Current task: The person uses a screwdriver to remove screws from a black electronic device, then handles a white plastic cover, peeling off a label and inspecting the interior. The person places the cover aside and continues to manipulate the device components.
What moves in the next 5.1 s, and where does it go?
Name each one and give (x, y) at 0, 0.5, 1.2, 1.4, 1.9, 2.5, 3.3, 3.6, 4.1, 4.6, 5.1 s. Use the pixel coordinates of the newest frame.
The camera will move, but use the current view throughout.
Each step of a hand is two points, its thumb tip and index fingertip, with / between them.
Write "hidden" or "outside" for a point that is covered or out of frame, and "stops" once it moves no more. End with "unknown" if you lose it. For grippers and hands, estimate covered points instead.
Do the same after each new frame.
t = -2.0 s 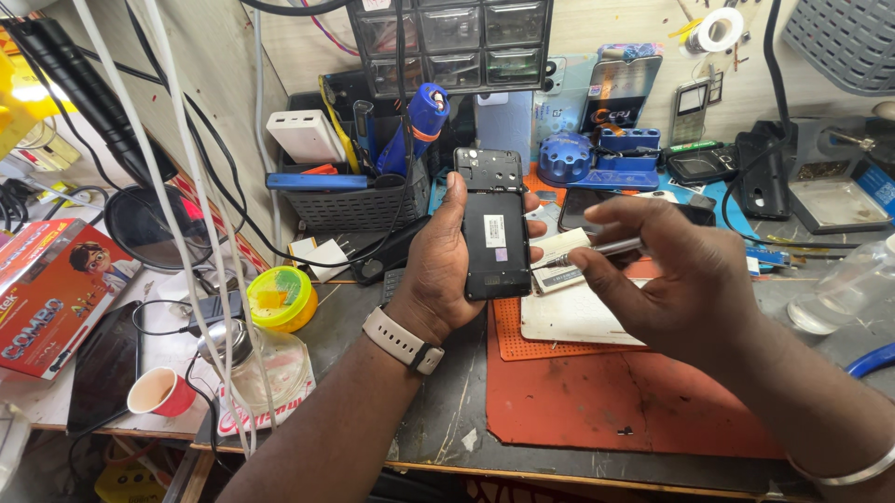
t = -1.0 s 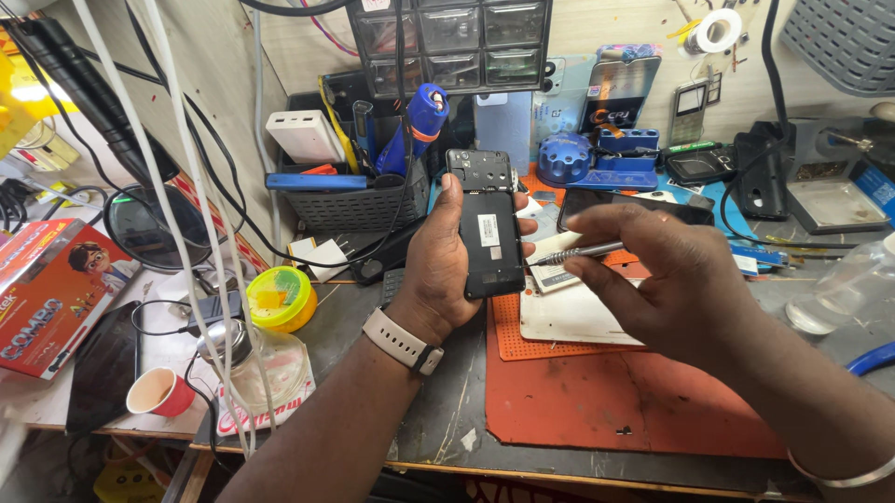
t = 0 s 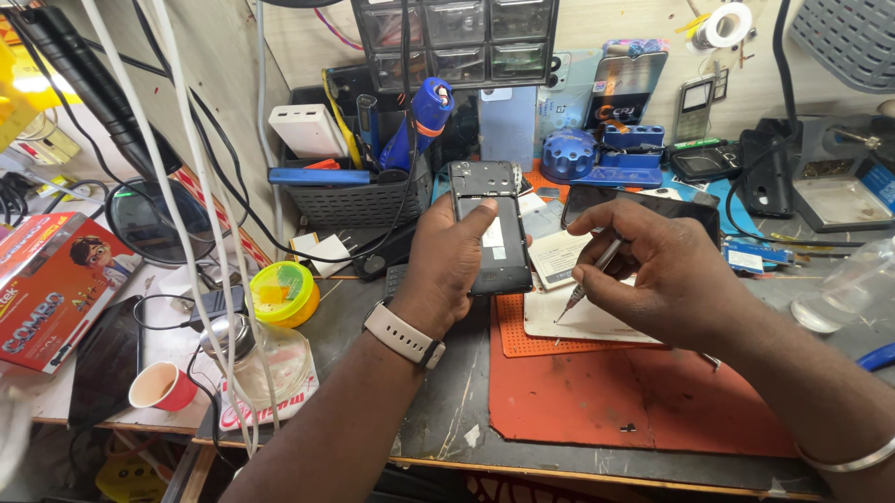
black smartphone body: (492, 226) (524, 250) (536, 259) (537, 260) (542, 261) (539, 259) (526, 242) stops
silver precision screwdriver: (593, 274) (648, 206) (634, 213) (634, 213) (634, 213) (636, 213) (637, 219) (626, 227) (619, 235) (614, 233) (612, 231)
left hand: (495, 200)/(501, 188) (523, 255)/(542, 239) (551, 249)/(551, 248) (546, 242)/(553, 243) (544, 242)/(557, 245) (553, 250)/(553, 245) (529, 264)/(546, 225) (527, 264)/(540, 224) (527, 265)/(540, 226) (524, 250)/(537, 220) (519, 251)/(531, 220)
right hand: (580, 274)/(576, 235) (636, 209)/(651, 169) (625, 214)/(640, 175) (626, 214)/(642, 175) (622, 217)/(641, 177) (624, 215)/(643, 176) (622, 214)/(644, 173) (607, 228)/(629, 186) (593, 236)/(614, 196) (595, 251)/(600, 202) (599, 255)/(608, 192)

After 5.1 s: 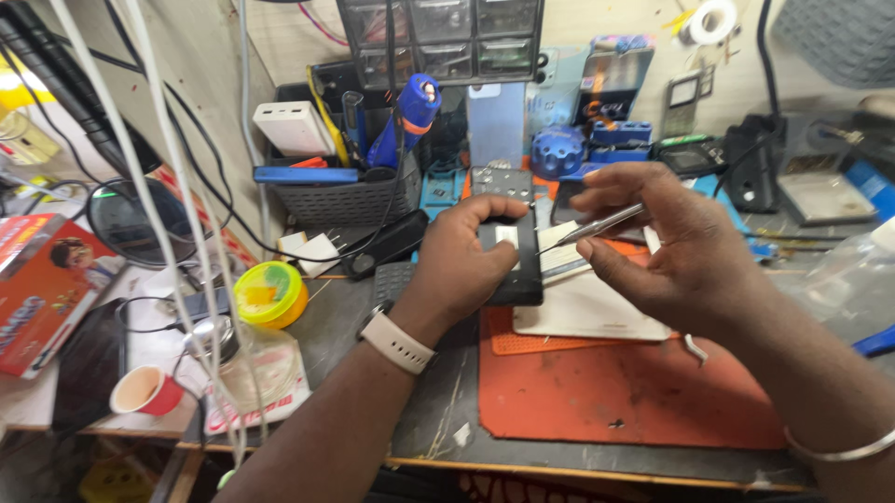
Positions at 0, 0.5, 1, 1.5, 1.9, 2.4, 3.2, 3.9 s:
black smartphone body: (508, 235) (501, 230) (500, 230) (503, 237) (492, 227) (476, 225) (511, 245) (520, 248)
silver precision screwdriver: (597, 226) (599, 219) (593, 226) (599, 224) (605, 217) (548, 292) (632, 192) (620, 206)
left hand: (506, 248)/(518, 216) (499, 243)/(512, 209) (510, 229)/(515, 209) (491, 202)/(520, 214) (465, 180)/(503, 206) (452, 172)/(486, 204) (531, 251)/(527, 238) (545, 255)/(540, 244)
right hand: (584, 251)/(592, 188) (570, 240)/(591, 182) (582, 244)/(596, 188) (574, 240)/(585, 185) (593, 228)/(603, 174) (543, 308)/(526, 260) (624, 202)/(638, 149) (611, 218)/(618, 166)

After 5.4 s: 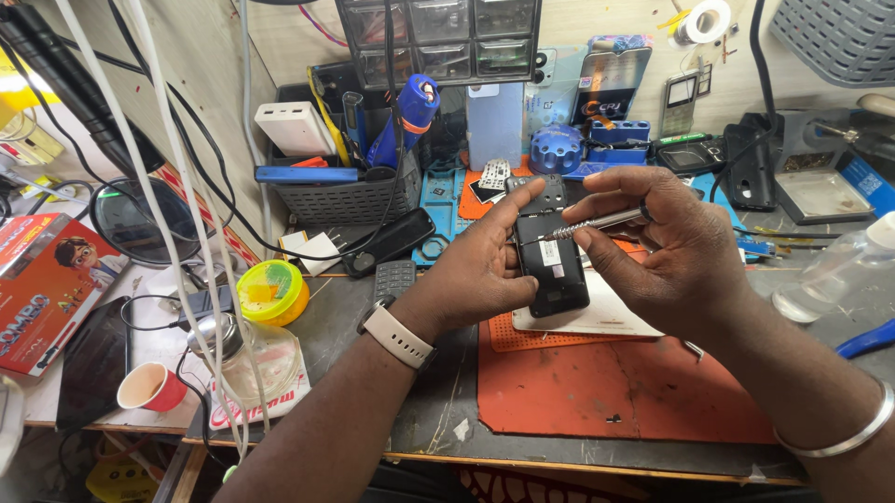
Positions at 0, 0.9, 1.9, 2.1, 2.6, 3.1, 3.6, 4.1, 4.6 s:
silver precision screwdriver: (594, 224) (609, 211) (617, 211) (595, 226) (591, 227) (590, 227) (592, 226) (584, 230) (587, 235)
left hand: (535, 287)/(540, 183) (541, 237)/(541, 243) (537, 261)/(543, 228) (532, 282)/(543, 205) (538, 283)/(544, 202) stops
right hand: (581, 241)/(592, 184) (597, 227)/(613, 172) (602, 225)/(619, 170) (585, 241)/(600, 183) (582, 240)/(595, 184) (580, 239)/(593, 186) (582, 240)/(594, 188) (573, 254)/(593, 183) (570, 250)/(586, 188)

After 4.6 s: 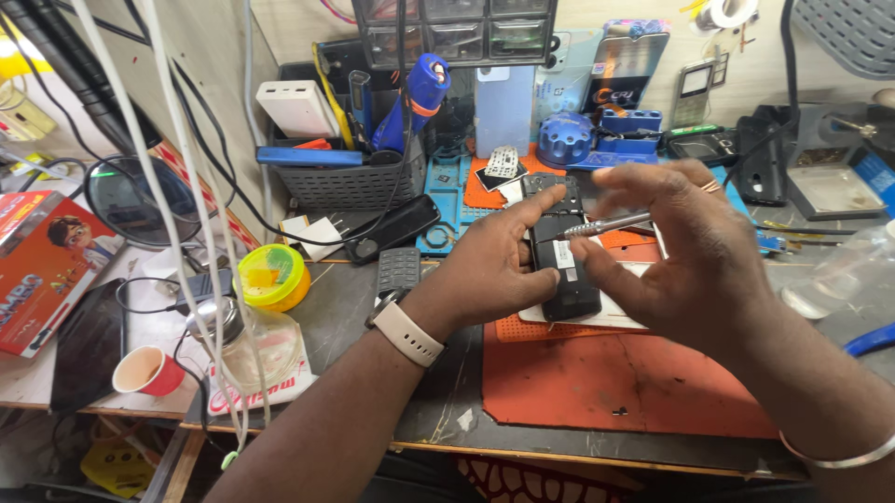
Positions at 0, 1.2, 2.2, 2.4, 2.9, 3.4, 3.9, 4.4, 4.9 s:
black smartphone body: (561, 246) (558, 245) (553, 239) (552, 244) (554, 241) (559, 238) (548, 219) (497, 222) (498, 213)
silver precision screwdriver: (604, 226) (605, 218) hidden hidden hidden hidden (661, 190) stops
orange and white phone battery: (593, 240) (593, 240) (593, 240) (593, 240) (593, 240) (593, 240) (593, 240) (572, 246) (605, 182)
left hand: (553, 278)/(563, 192) (553, 275)/(560, 186) (544, 265)/(551, 177) (543, 269)/(552, 183) (542, 267)/(551, 182) (542, 267)/(552, 183) (520, 240)/(511, 133) (488, 205)/(476, 152) (477, 195)/(452, 141)
right hand: (585, 242)/(606, 177) (594, 245)/(610, 179) (690, 394)/(651, 364) (681, 412)/(648, 389) (664, 423)/(636, 411) (744, 264)/(703, 256) (601, 200)/(609, 204) (587, 274)/(575, 213) (634, 195)/(619, 171)

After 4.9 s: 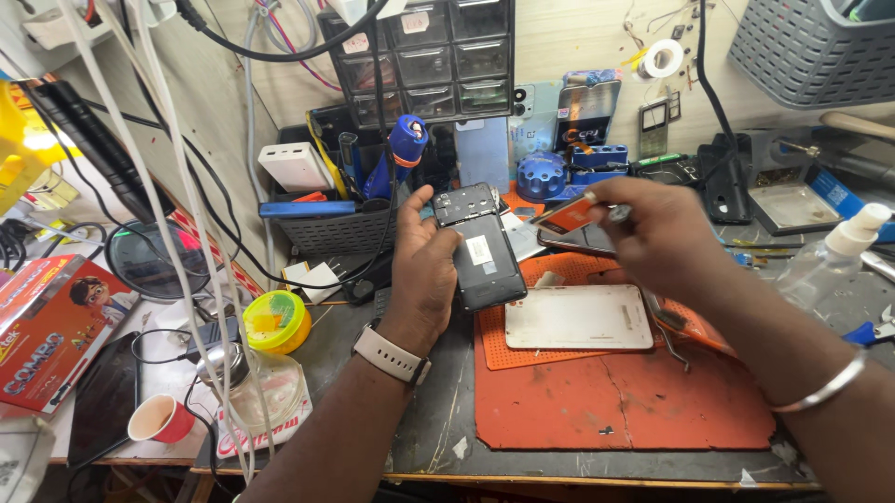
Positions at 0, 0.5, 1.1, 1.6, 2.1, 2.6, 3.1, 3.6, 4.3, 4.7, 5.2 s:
black smartphone body: (478, 246) (506, 241) (522, 255) (545, 271) (471, 255) (472, 255) (475, 291) (457, 297) (474, 294) (468, 327) (461, 345)
silver precision screwdriver: (620, 215) (601, 231) (573, 271) (582, 254) (604, 276) (654, 201) (600, 232) (545, 340) (599, 283) (608, 256) (586, 260)
orange and white phone battery: (568, 212) (536, 264) (530, 265) (546, 276) (474, 258) (475, 258) (472, 281) (474, 280) (476, 279) (476, 313) (471, 332)
white plastic phone back cover: (578, 317) (578, 317) (578, 317) (578, 317) (578, 320) (594, 226) (502, 248) (465, 239) (502, 236) (520, 299) (521, 321)
tiny phone side button: hidden hidden hidden hidden hidden (525, 356) (525, 356) (514, 354) (536, 284) (548, 247) (546, 268)
left hand: (457, 232)/(432, 185) (487, 246)/(473, 178) (500, 258)/(489, 192) (521, 273)/(513, 195) (455, 238)/(432, 204) (456, 239)/(430, 200) (470, 225)/(483, 228) (432, 215)/(452, 212) (466, 225)/(485, 236) (503, 262)/(513, 277) (513, 278)/(527, 297)
right hand: (598, 222)/(581, 201) (560, 248)/(556, 234) (540, 311)/(530, 246) (550, 268)/(575, 188) (596, 332)/(590, 283) (615, 220)/(627, 223) (561, 245)/(572, 252) (535, 367)/(516, 348) (572, 310)/(577, 297) (585, 273)/(572, 255) (561, 284)/(557, 285)

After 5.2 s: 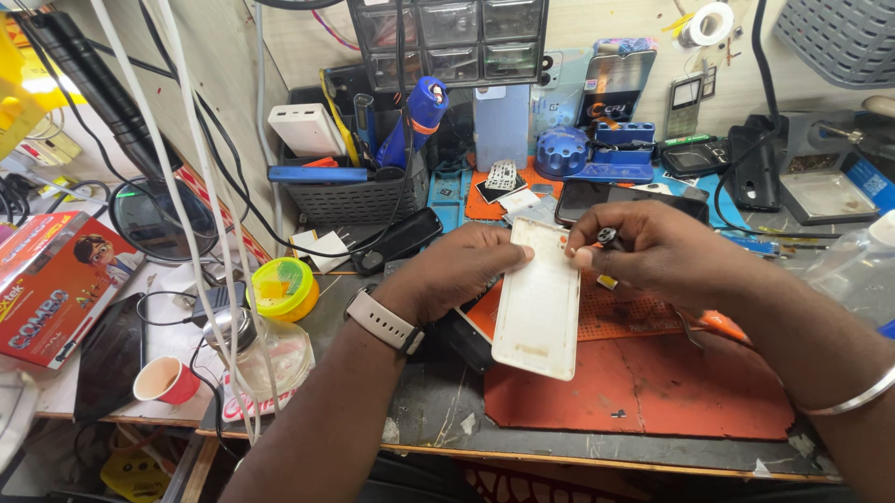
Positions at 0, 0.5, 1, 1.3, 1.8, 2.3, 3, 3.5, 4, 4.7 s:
black smartphone body: (471, 321) (502, 288) (496, 282) (501, 284) (500, 283) (495, 290) stops
silver precision screwdriver: (608, 239) (671, 191) (633, 218) (626, 224) (630, 231) (629, 236) (625, 240) (630, 239) (626, 244) (620, 244)
orange and white phone battery: (482, 307) (504, 281) (497, 282) (502, 285) (500, 285) (503, 290) stops
white plastic phone back cover: (540, 298) (563, 211) (542, 209) (546, 209) (542, 207) (548, 211) (550, 216) (546, 209) (549, 211) (552, 215)
left hand: (529, 255)/(542, 275) (512, 203)/(540, 237) (522, 232)/(525, 236) (526, 232)/(531, 232) (521, 227)/(530, 232) (531, 236)/(527, 241) (535, 240)/(529, 232) (530, 231)/(532, 238) (533, 233)/(532, 235) (535, 240)/(527, 237)
right hand: (580, 263)/(575, 264) (619, 190)/(614, 191) (624, 213)/(604, 195) (625, 231)/(599, 208) (632, 230)/(593, 204) (633, 239)/(601, 220) (632, 241)/(601, 226) (616, 237)/(595, 214) (625, 232)/(599, 226) (621, 238)/(600, 227)

